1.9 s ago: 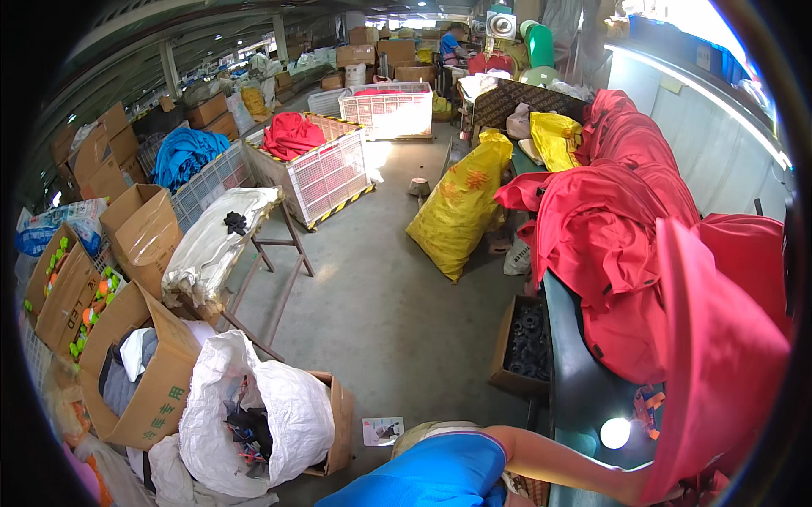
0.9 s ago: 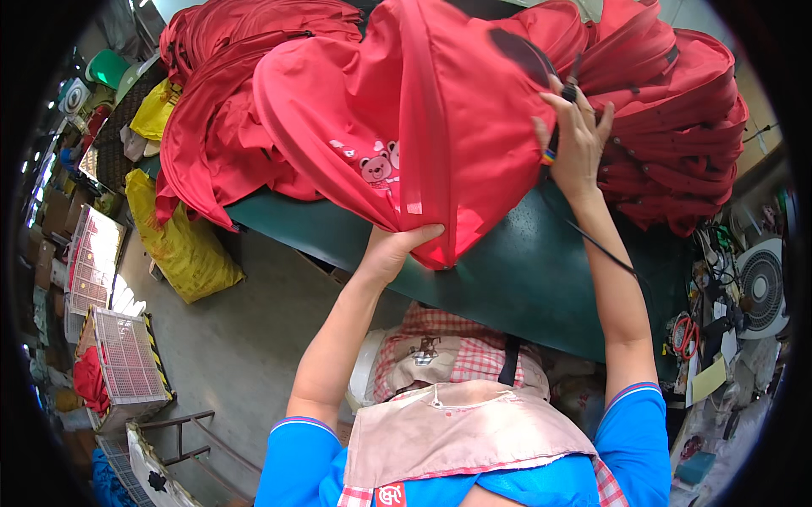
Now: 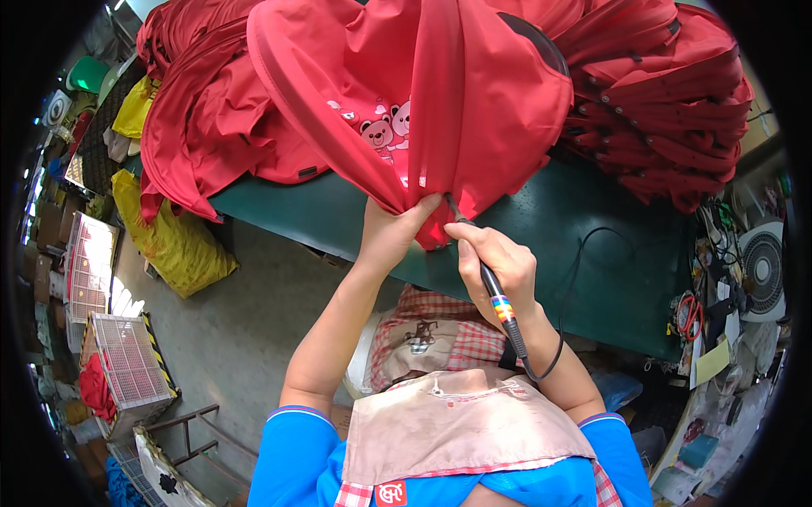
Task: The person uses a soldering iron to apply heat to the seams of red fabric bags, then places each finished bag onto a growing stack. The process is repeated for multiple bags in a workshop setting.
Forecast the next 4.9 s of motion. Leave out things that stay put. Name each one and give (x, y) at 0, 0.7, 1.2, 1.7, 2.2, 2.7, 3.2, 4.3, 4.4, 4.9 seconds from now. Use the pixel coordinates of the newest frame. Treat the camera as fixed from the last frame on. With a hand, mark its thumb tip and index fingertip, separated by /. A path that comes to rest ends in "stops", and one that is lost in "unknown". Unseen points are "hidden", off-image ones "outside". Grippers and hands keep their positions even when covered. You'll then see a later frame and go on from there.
soldering iron with rainbow band: (486, 271) (544, 134) (482, 275) (593, 243) (628, 258) (632, 256) (580, 180) hidden hidden hidden
red fabric bag with bear print: (412, 114) (454, 104) (492, 109) (512, 96) hidden outside outside stops
red fabric bag with bear print: (216, 120) (216, 120) (216, 120) (216, 120) (216, 120) (216, 120) (216, 120) (184, 49) (208, 36) (292, 74)
left hand: (436, 194)/(419, 168) (396, 194)/(394, 182) (436, 166)/(434, 161) (445, 172)/(438, 156) (492, 37)/(490, 42) (555, 50)/(548, 45) (218, 158)/(192, 171) (222, 94)/(199, 104) (264, 95)/(236, 98) (340, 105)/(304, 100)
right hand: (463, 241)/(453, 226) (508, 138)/(526, 122) (466, 262)/(453, 245) (589, 228)/(561, 216) (639, 255)/(620, 239) (646, 255)/(627, 242) (603, 191)/(576, 179) (595, 178)/(572, 167) (596, 178)/(576, 167) (600, 182)/(583, 172)

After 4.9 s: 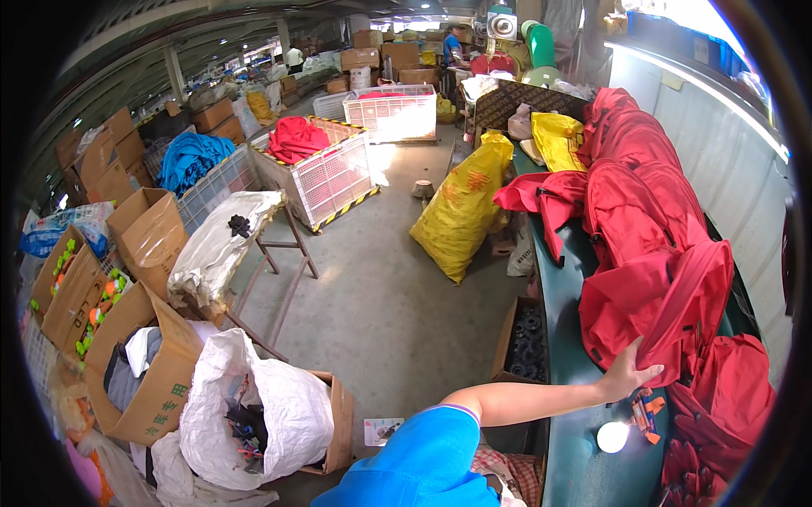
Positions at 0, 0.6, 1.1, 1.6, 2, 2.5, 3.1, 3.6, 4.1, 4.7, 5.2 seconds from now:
soldering iron with rainbow band: hidden hidden hidden outside (663, 477) (682, 479) outside (615, 495) (625, 487) (619, 484) outside
red fabric bag with bear print: (660, 304) (659, 327) (678, 310) (649, 325) (664, 364) (657, 370) (639, 349) (636, 355) (645, 373) (646, 383) (650, 385)
left hand: (661, 367)/(653, 333) (641, 422)/(642, 394) (663, 419)/(665, 386) (598, 452)/(598, 431) (610, 482)/(619, 463) (621, 415)/(626, 396) (611, 445)/(623, 421) (616, 447)/(624, 423) (610, 430)/(619, 413) (613, 404)/(619, 393) (628, 435)/(638, 409)
right hand: outside outside outside outside (648, 454)/(659, 466) (676, 456)/(681, 473) outside/(643, 498) (627, 475)/(621, 468) (636, 458)/(643, 459) (620, 461)/(639, 469) (634, 506)/(642, 501)

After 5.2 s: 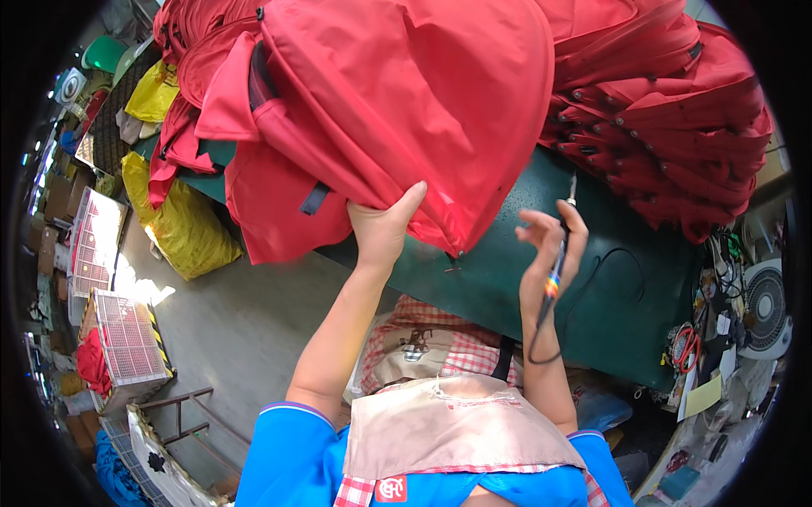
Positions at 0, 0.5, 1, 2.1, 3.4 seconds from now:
soldering iron with rainbow band: (562, 245) (491, 270) (560, 51) (456, 62) (440, 290)
red fabric bag with bear print: (393, 120) (405, 118) (347, 134) (356, 104) (382, 134)
left hand: (423, 187)/(397, 158) (442, 182)/(424, 158) (413, 282)/(402, 221) (375, 196)/(386, 164) (408, 212)/(405, 193)
right hand: (541, 224)/(544, 203) (475, 242)/(459, 229) (515, 42)/(512, 35) (437, 78)/(427, 40) (415, 267)/(410, 262)

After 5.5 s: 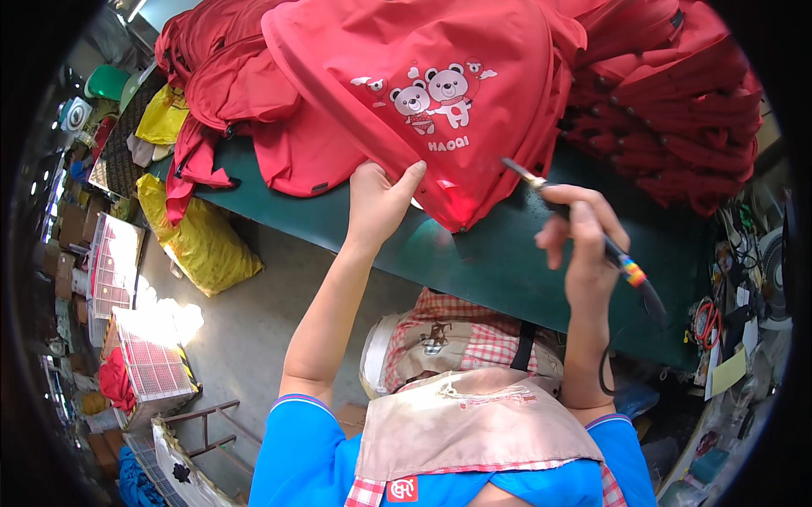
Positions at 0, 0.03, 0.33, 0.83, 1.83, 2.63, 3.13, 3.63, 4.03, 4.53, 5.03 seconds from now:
soldering iron with rainbow band: (584, 222) (592, 223) (637, 247) (642, 245) (542, 153) (562, 171) (573, 182) (573, 184) (517, 181) (645, 192) (465, 99)
red fabric bag with bear print: (425, 101) (430, 100) (511, 55) outside outside stops
red fabric bag with bear print: (239, 82) (239, 82) (239, 82) (239, 82) (239, 82) (249, 77) (225, 66) (219, 94) (365, 110) (373, 90) (348, 120)
left hand: (425, 161)/(415, 181) (426, 163)/(416, 176) (514, 159)/(508, 129) outside (236, 179)/(216, 187) (257, 107)/(260, 111) (216, 107)/(213, 118) (316, 182)/(331, 189) (477, 251)/(453, 223) (370, 186)/(359, 174) (432, 205)/(426, 179)
right hand: (564, 204)/(532, 196) (587, 208)/(555, 195) (645, 237)/(617, 216) (651, 240)/(631, 224) (563, 158)/(539, 153) (573, 147)/(557, 148) (578, 173)/(556, 158) (564, 183)/(551, 168) (463, 173)/(493, 178) (590, 148)/(621, 165) (414, 115)/(455, 100)

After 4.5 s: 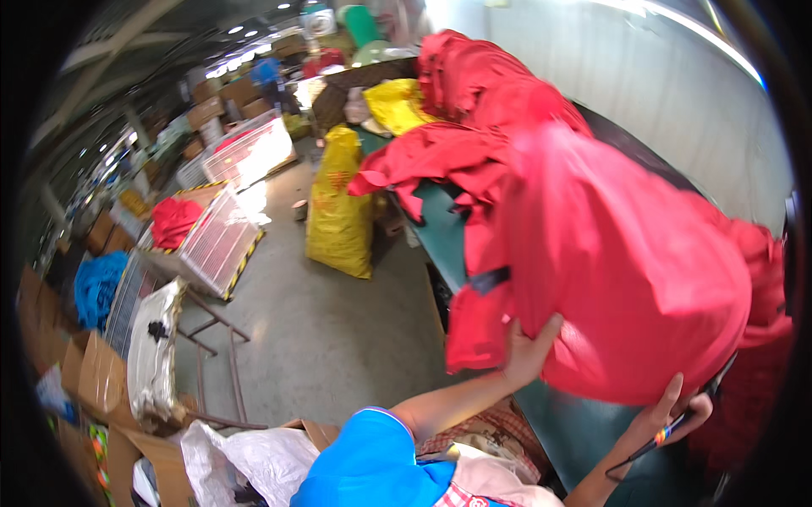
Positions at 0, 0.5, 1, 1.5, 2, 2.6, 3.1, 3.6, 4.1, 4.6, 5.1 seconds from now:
soldering iron with rainbow band: (688, 413) (633, 302) (593, 428) (606, 391) (619, 386) (636, 422) (576, 411) (698, 310) (686, 197) (713, 274) (672, 289)
red fabric bag with bear print: (609, 273) (561, 262) (554, 276) (556, 273) (579, 283) (584, 292) (592, 296) (589, 298) (562, 289) (595, 248) (579, 271)
left hand: (551, 317)/(543, 301) (566, 353)/(570, 332) (565, 353)/(564, 338) (564, 355)/(565, 338) (539, 340)/(542, 322) (569, 338)/(564, 303) (582, 346)/(579, 311) (549, 378)/(552, 333) (429, 290)/(422, 264) (536, 290)/(558, 281) (559, 354)/(561, 330)
right hand: (677, 374)/(686, 392) (602, 292)/(628, 298) (588, 412)/(595, 393) (597, 375)/(582, 380) (609, 359)/(612, 359) (624, 415)/(635, 398) (570, 396)/(565, 392) (688, 286)/(681, 280) (654, 190)/(678, 182) (689, 247)/(712, 239) (652, 277)/(667, 269)

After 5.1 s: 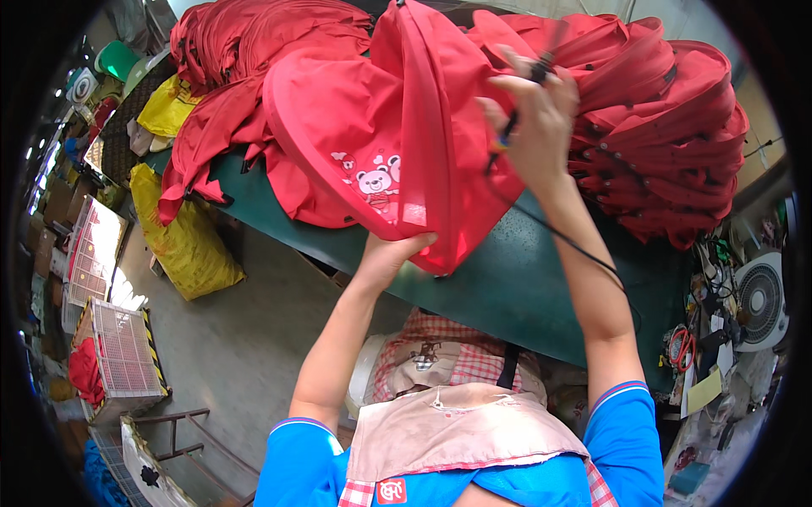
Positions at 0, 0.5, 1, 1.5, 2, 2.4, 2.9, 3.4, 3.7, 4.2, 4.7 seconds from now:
soldering iron with rainbow band: (524, 101) (558, 279) (470, 315) (488, 292) (525, 183) (467, 318) (504, 269) (632, 274) (631, 274) (632, 274) (572, 237)
red fabric bag with bear print: (400, 139) (424, 155) (419, 154) (419, 154) (420, 140) (447, 142) (445, 143) (501, 98) (556, 21) (554, 47) (513, 35)
left hand: (432, 236)/(422, 210) (432, 245)/(423, 214) (431, 236)/(423, 216) (433, 242)/(427, 219) (389, 223)/(387, 210) (429, 200)/(428, 196) (426, 207)/(395, 225) (514, 174)/(508, 155) outside (560, 94)/(559, 70) (224, 177)/(207, 168)
right hand: (490, 100)/(504, 83) (539, 297)/(551, 251) (448, 312)/(443, 304) (462, 279)/(460, 291) (491, 183)/(508, 179) (446, 312)/(443, 300) (482, 259)/(470, 268) (639, 274)/(620, 267) (637, 275)/(622, 268) (639, 276)/(625, 269) (577, 232)/(561, 232)

